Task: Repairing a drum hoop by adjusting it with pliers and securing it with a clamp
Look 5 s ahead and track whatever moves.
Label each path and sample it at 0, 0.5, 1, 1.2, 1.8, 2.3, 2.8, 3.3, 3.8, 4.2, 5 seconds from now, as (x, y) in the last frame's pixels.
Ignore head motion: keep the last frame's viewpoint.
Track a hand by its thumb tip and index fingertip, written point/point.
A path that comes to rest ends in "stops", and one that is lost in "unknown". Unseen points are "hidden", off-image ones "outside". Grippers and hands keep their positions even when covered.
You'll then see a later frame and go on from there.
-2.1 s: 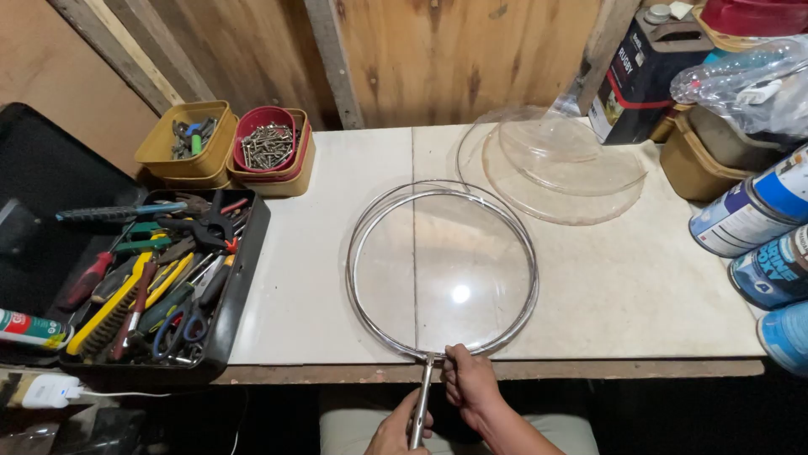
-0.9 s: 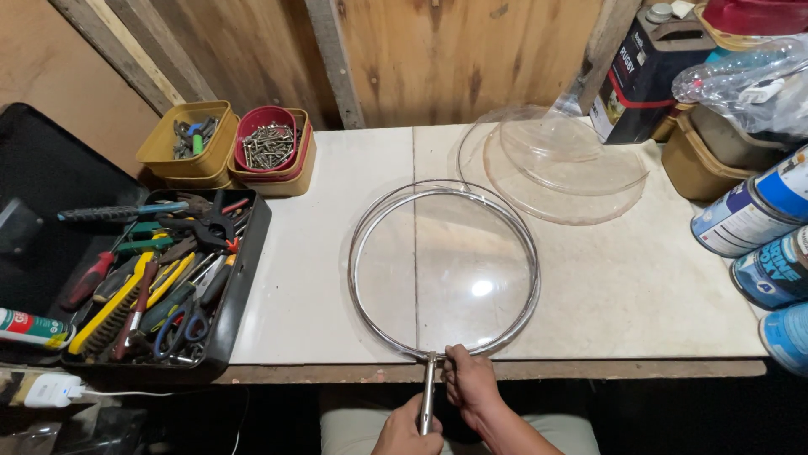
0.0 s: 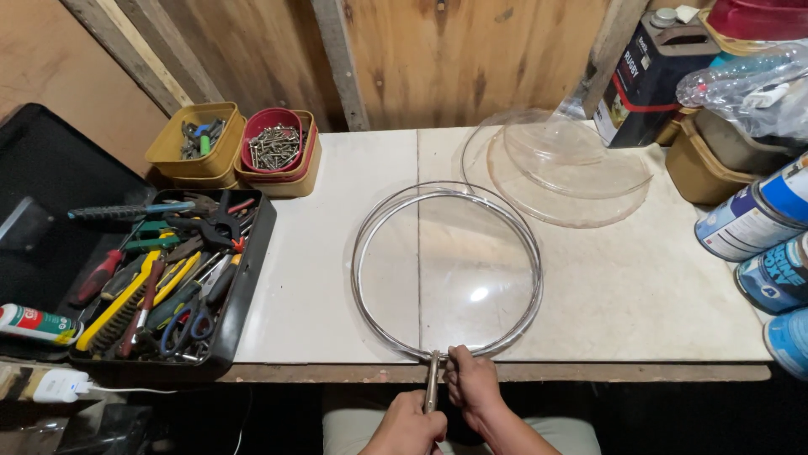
left hand: (439, 424)/(433, 425) (438, 419)/(437, 419) (430, 420)/(427, 420) (428, 425)/(423, 424) (428, 431)/(420, 424) (428, 432)/(426, 432) (428, 427)/(431, 438) (433, 423)/(432, 433) (437, 417)/(431, 425) (434, 435)/outside (201, 281)/(201, 297)
right hand: (449, 347)/(457, 369) (467, 374)/(481, 395) (452, 357)/(449, 378) (446, 349)/(448, 379) (445, 351)/(442, 366) (445, 351)/(442, 367) (445, 351)/(442, 368) (445, 352)/(446, 372) (473, 398)/(474, 404) outside/(379, 444) (415, 425)/(405, 440)

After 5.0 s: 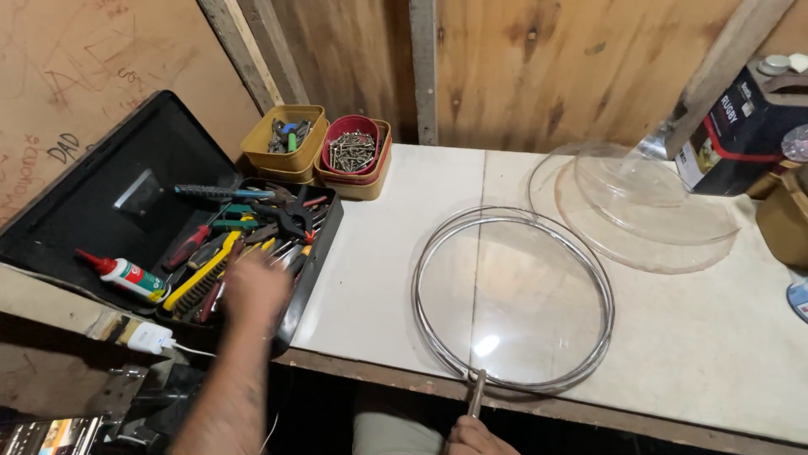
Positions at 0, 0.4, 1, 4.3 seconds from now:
silver locking pliers: (475, 404) (482, 402) (482, 402) (472, 428)
red-handled slip-joint pliers: (220, 284) (251, 298) (297, 318) (450, 417)
left hand: (279, 266)/(275, 280) (224, 264)/(211, 248) (328, 338)/(334, 340) (429, 454)/outside
right hand: (462, 442)/outside (482, 432)/(464, 434) (468, 452)/(453, 444) outside

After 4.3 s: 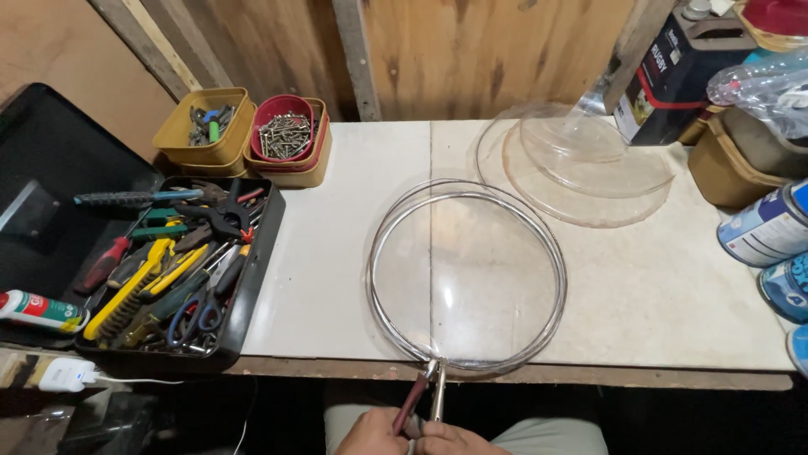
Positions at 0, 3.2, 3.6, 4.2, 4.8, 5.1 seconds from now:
metal drum hoop with clear head: (467, 277) (490, 281) (475, 271) (446, 240) (447, 245) (448, 247)
silver locking pliers: (438, 403) (447, 407) (440, 395) (435, 357) stops
red-handled slip-joint pliers: (412, 399) (420, 402) (416, 390) (402, 363) (412, 365) (412, 366)
left hand: (394, 441)/(413, 438) (405, 442)/(416, 441) (405, 424)/(407, 429) (401, 403)/(406, 403) (413, 395)/(416, 405) (414, 391)/(418, 400)
right hand: (438, 444)/(413, 438) (431, 452)/outside (429, 454)/(421, 453) (428, 420)/(434, 419) (431, 428)/(440, 429) (430, 433)/(439, 430)

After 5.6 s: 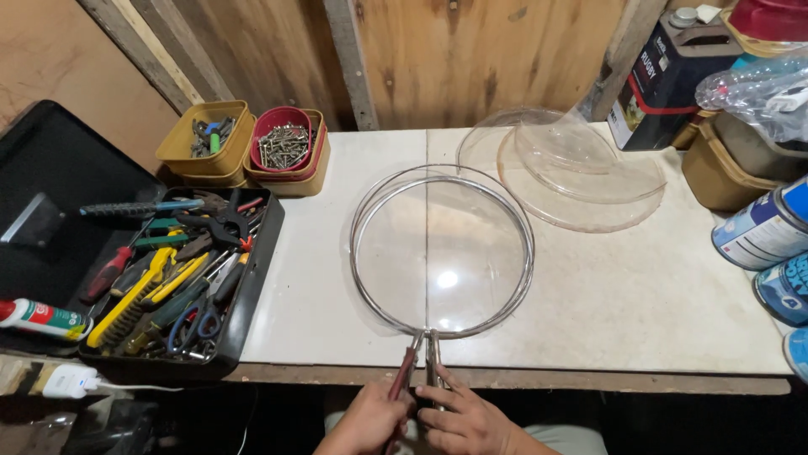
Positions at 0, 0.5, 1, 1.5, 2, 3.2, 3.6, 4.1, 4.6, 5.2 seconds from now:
metal drum hoop with clear head: (442, 252) (443, 251) (442, 251) (442, 253) (443, 252) (473, 253) stops
red-handled slip-joint pliers: (403, 373) (408, 375) (409, 372) (397, 377) (339, 324) (332, 331) stops
left hand: (403, 409)/(406, 413) (405, 407)/(407, 412) (409, 401)/(406, 408) (389, 410)/(380, 418) (356, 356)/(338, 334) (444, 385)/(440, 403) (442, 414)/(434, 414) (435, 420)/(440, 407) (437, 419)/(438, 407) (443, 416)/(441, 407)
right hand: (428, 433)/(436, 435) (424, 436)/(433, 438) (427, 437)/(437, 439) (424, 436)/(434, 438) (417, 434)/(424, 434) (456, 328)/(455, 346) stops

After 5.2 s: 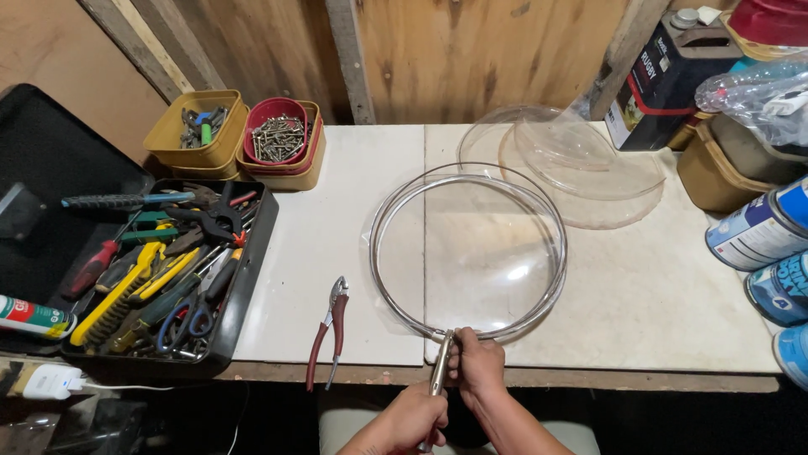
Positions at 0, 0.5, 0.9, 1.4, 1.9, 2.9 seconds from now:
left hand: (442, 417)/(440, 408) (443, 413)/(444, 419) (445, 408)/(443, 428) (447, 400)/(449, 411) (446, 388)/(439, 407) (344, 356)/(322, 336)
right hand: (456, 331)/(454, 341) (456, 330)/(455, 344) (456, 331)/(455, 348) (467, 348)/(462, 362) (426, 453)/(406, 445) (435, 445)/(428, 441)

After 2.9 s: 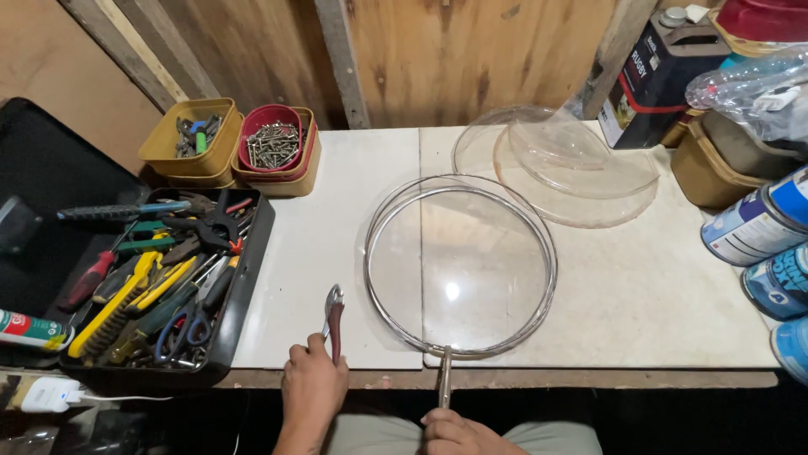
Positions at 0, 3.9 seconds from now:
silver locking pliers: (444, 385) (437, 407)
red-handled slip-joint pliers: (331, 331) (408, 408)
left hand: (342, 361)/(319, 341) (396, 449)/(414, 436)
right hand: (434, 449)/(427, 445) outside

